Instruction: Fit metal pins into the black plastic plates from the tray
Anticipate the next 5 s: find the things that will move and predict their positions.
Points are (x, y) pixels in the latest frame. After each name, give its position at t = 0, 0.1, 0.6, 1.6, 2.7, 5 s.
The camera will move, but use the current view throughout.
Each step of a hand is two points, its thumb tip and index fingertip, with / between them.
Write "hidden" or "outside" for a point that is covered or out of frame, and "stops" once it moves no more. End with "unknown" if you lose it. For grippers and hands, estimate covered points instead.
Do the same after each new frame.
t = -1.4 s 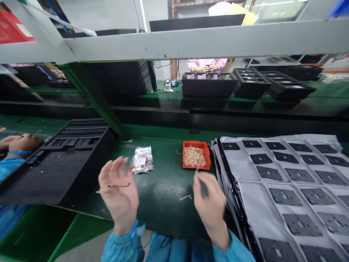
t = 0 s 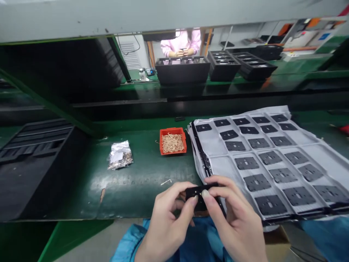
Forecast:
black plastic plate: (201, 191) (195, 192) (190, 191) (187, 196) (192, 205) hidden
left hand: (196, 198)/(199, 193) (190, 198)/(196, 191) (184, 192)/(191, 190) (177, 177)/(176, 196) (190, 188)/(187, 200) (158, 144)/(155, 140)
right hand: (207, 196)/(205, 201) (201, 195)/(200, 200) (193, 189)/(192, 194) (201, 194)/(198, 203) (212, 212)/(209, 212) unknown

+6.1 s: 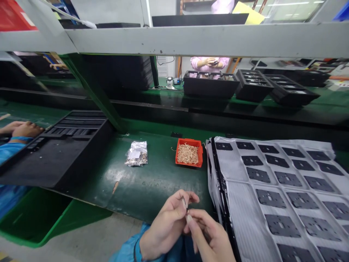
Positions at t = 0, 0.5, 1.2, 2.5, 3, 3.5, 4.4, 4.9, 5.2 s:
black plastic plate: (224, 146) (224, 146) (224, 146) (232, 152) (211, 201) (208, 202) stops
thin bent metal pin: (185, 205) (184, 196) (137, 158) (263, 208) hidden hidden hidden hidden hidden
left hand: (190, 204)/(186, 207) (178, 192)/(179, 194) (130, 154)/(133, 146) (227, 154)/(227, 153) (209, 204)/(217, 194) (205, 208)/(212, 196) (201, 189)/(202, 200) (208, 183)/(194, 200) (205, 183)/(197, 200)
right hand: (189, 217)/(184, 221) (187, 207)/(185, 215) (180, 165)/(181, 160) (272, 215)/(267, 218) (223, 203)/(222, 209) (217, 198)/(217, 206) (216, 201)/(219, 198) (225, 204)/(218, 210) (222, 208)/(219, 216)

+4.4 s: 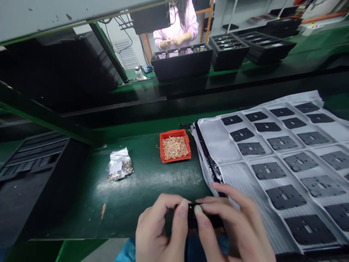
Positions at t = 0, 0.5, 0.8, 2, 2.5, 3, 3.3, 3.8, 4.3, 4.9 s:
black plastic plate: (196, 215) (195, 222) (194, 221) (185, 231) outside outside outside outside outside outside
left hand: (184, 201)/(188, 214) (186, 198)/(176, 221) (181, 200)/(180, 219) (168, 233)/(182, 232) outside unknown
right hand: (205, 210)/(207, 206) (214, 219)/(208, 227) (213, 221)/(210, 235) (205, 225)/(193, 224) outside outside outside unknown

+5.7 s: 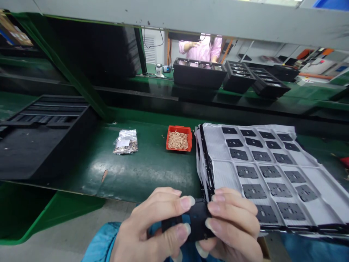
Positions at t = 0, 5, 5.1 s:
left hand: (186, 233)/(196, 206) (125, 135)/(121, 130) (126, 138)/(123, 135)

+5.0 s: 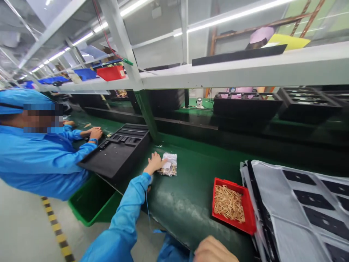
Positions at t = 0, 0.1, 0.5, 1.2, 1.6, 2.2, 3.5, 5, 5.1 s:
clear pin bag with white label: (169, 164) (170, 165) (167, 174) (175, 181) (183, 185) (176, 180) (183, 196) (182, 192) (180, 188)
left hand: (169, 156)/(167, 151) (169, 159)/(167, 155) (168, 166)/(168, 164) (160, 157)/(158, 156) (171, 161)/(171, 156) (180, 183)/(178, 181) (187, 201)/(183, 201) (182, 194)/(179, 195) (179, 188)/(177, 189)

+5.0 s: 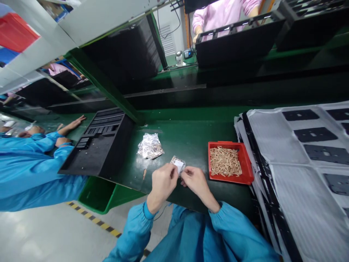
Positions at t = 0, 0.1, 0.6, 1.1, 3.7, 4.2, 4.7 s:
clear pin bag with white label: (178, 166) (175, 163) (180, 163) (169, 157) (86, 202) hidden hidden
left hand: (177, 169)/(174, 170) (173, 164)/(171, 165) (174, 172)/(181, 179) (161, 147)/(166, 143) (111, 184)/(108, 181) (189, 173)/(194, 173) (197, 161)/(195, 159)
right hand: (176, 171)/(177, 168) (176, 170)/(178, 167) (181, 171)/(181, 158) (186, 171)/(183, 166) unknown

